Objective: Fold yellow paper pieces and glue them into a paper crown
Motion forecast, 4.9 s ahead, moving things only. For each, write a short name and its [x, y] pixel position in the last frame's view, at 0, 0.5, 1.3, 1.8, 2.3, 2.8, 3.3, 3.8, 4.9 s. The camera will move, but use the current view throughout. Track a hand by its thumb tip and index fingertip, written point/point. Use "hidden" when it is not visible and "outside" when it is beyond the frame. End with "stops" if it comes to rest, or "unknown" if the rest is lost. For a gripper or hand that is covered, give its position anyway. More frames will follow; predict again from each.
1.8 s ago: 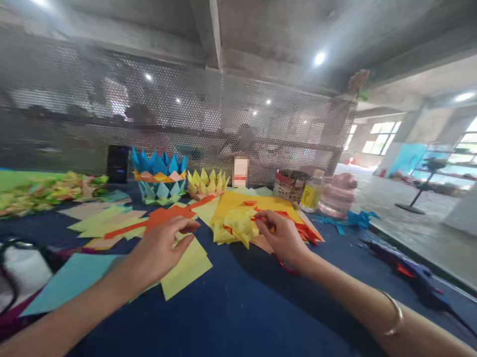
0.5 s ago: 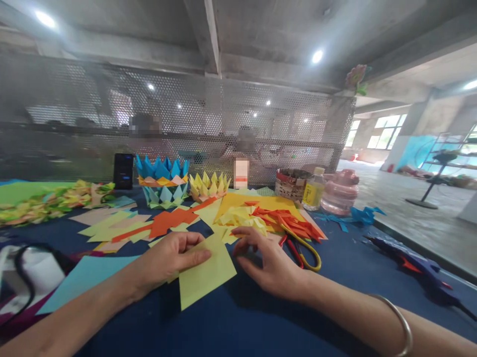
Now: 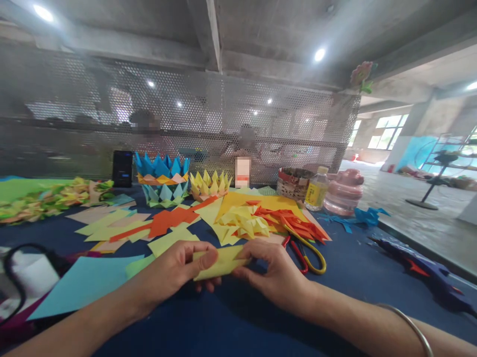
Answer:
yellow paper square: [220, 262] [225, 252] [225, 254] [226, 258] [225, 264] [221, 271] [221, 269] [222, 271] [217, 259]
left hand: [222, 251]/[223, 271] [224, 259]/[219, 225] [223, 251]/[209, 256] [225, 256]/[218, 248] [225, 262]/[218, 261] [231, 274]/[217, 289] [231, 275]/[217, 291] [231, 283]/[219, 296] [226, 269]/[216, 279]
right hand: [234, 270]/[240, 272] [237, 267]/[242, 272] [230, 266]/[232, 263] [234, 260]/[239, 268] [237, 264]/[239, 272] [234, 271]/[236, 277] [226, 294]/[234, 289] [235, 281]/[237, 284] [244, 269]/[242, 271]

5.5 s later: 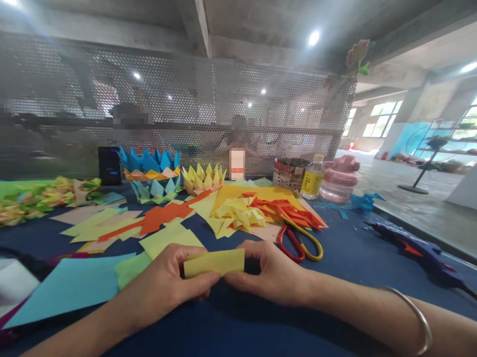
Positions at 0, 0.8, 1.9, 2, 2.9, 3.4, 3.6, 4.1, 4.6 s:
yellow paper square: [215, 263] [225, 250] [217, 225] [219, 226] [225, 243] [221, 258] [221, 263] [218, 268] [217, 278]
left hand: [226, 274]/[209, 293] [214, 262]/[202, 275] [205, 238]/[197, 251] [206, 240]/[198, 253] [206, 234]/[211, 240] [216, 254]/[217, 252] [216, 261]/[219, 247] [215, 262]/[220, 246] [224, 281]/[230, 246]
right hand: [227, 279]/[227, 280] [236, 263]/[232, 265] [253, 219]/[246, 220] [255, 221]/[247, 215] [243, 243]/[235, 227] [244, 249]/[230, 235] [243, 252]/[229, 237] [243, 253]/[228, 237] [242, 259]/[225, 244]

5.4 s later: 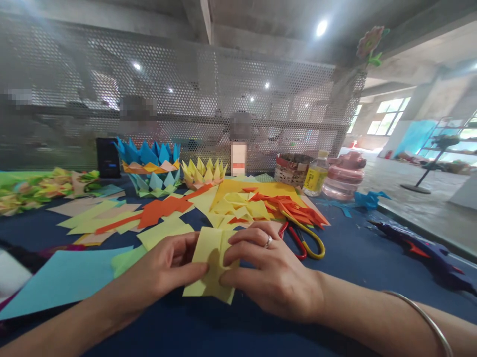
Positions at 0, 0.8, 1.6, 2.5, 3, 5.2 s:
yellow paper square: [213, 264] [222, 267] [223, 274] [221, 274] [220, 273] [218, 270]
left hand: [220, 268]/[229, 248] [197, 267]/[221, 235] [217, 284]/[220, 292] [219, 275]/[215, 287] [220, 273]/[215, 286] unknown
right hand: [235, 273]/[225, 282] [232, 272]/[229, 283] [235, 289]/[236, 288] [220, 283]/[229, 277] [220, 282]/[229, 276] [238, 267]/[234, 253]

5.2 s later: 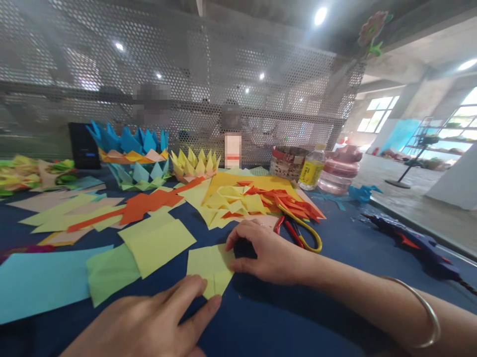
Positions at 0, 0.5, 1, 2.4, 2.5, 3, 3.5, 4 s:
yellow paper square: [211, 269] [211, 268] [216, 270] [227, 272] [219, 259] [224, 271] [220, 276] [217, 275]
right hand: [233, 266]/[229, 251] [218, 282]/[222, 248] [220, 263]/[225, 238] [235, 236]/[227, 222] [244, 221]/[236, 218] [234, 283]/[220, 263] [241, 293]/[236, 291] [222, 282]/[224, 278]

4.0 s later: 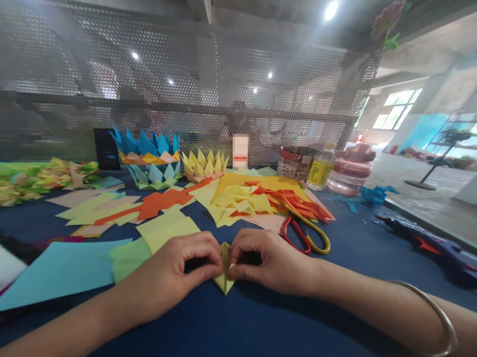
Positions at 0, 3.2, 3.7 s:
left hand: [223, 262]/[221, 276] [206, 290]/[210, 284] [220, 299]/[231, 293]
right hand: [230, 276]/[231, 273] [247, 267]/[223, 283] [241, 258]/[228, 262]

